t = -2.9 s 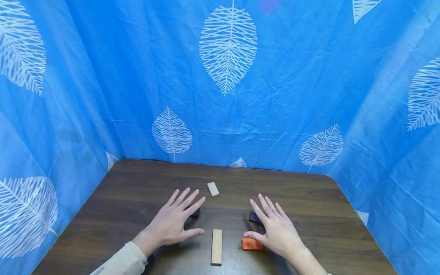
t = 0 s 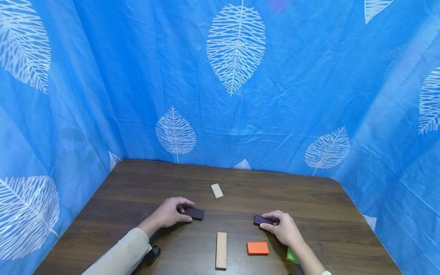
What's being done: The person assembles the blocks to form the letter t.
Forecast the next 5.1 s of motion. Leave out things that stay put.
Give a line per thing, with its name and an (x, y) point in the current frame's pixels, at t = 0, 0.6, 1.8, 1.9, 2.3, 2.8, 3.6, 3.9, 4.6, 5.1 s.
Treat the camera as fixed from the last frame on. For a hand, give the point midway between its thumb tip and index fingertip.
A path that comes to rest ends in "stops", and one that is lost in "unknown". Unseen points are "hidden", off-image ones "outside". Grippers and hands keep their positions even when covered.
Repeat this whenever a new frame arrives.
dark purple block: (195, 214) (195, 214) (205, 209) (206, 209) (211, 211) (213, 215) stops
left hand: (194, 213) (196, 215) (205, 210) (206, 210) (211, 213) (213, 216) stops

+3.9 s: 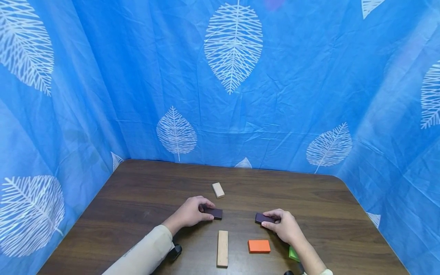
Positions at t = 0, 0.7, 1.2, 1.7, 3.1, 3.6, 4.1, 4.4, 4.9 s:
dark purple block: (265, 218) (265, 219) (264, 218) (264, 219) (244, 210) (236, 213) (230, 215) stops
right hand: (264, 221) (264, 221) (264, 222) (264, 221) (244, 213) (235, 215) (229, 218) stops

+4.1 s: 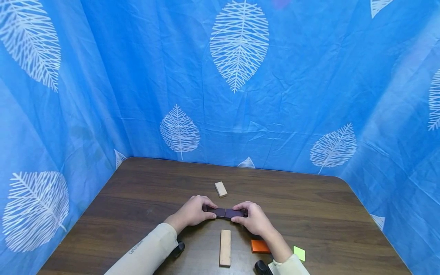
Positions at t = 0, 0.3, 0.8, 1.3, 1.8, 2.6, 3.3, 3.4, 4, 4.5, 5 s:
left hand: (219, 214) (219, 214) (218, 213) (218, 213) (218, 213) (218, 201) (219, 189) (219, 189) (221, 190) stops

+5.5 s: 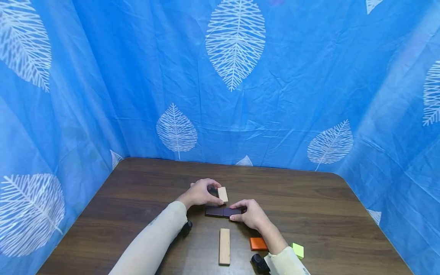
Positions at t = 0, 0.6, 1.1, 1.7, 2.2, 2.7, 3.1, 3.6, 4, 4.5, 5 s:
left hand: (223, 195) (225, 198) (225, 199) (225, 200) (225, 200) (227, 201) stops

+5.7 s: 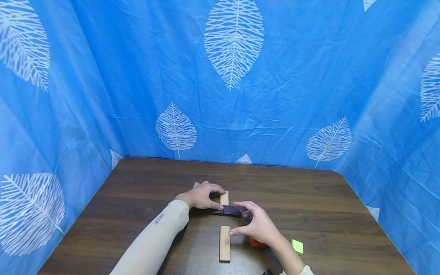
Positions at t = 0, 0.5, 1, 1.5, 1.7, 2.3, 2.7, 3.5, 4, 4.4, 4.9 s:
long plain wooden block: (225, 244) (225, 244) (225, 244) (225, 244) (224, 243) (224, 233) stops
right hand: (233, 218) (232, 238) (229, 246) (228, 247) (227, 247) (227, 236) stops

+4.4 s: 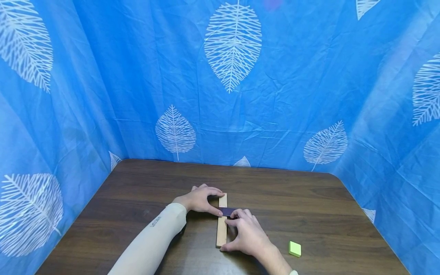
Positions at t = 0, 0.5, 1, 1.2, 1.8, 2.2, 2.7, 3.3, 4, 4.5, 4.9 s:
right hand: (224, 237) (223, 237) (223, 236) (228, 231) (245, 230) (252, 238) (260, 245) (279, 242) (294, 248) stops

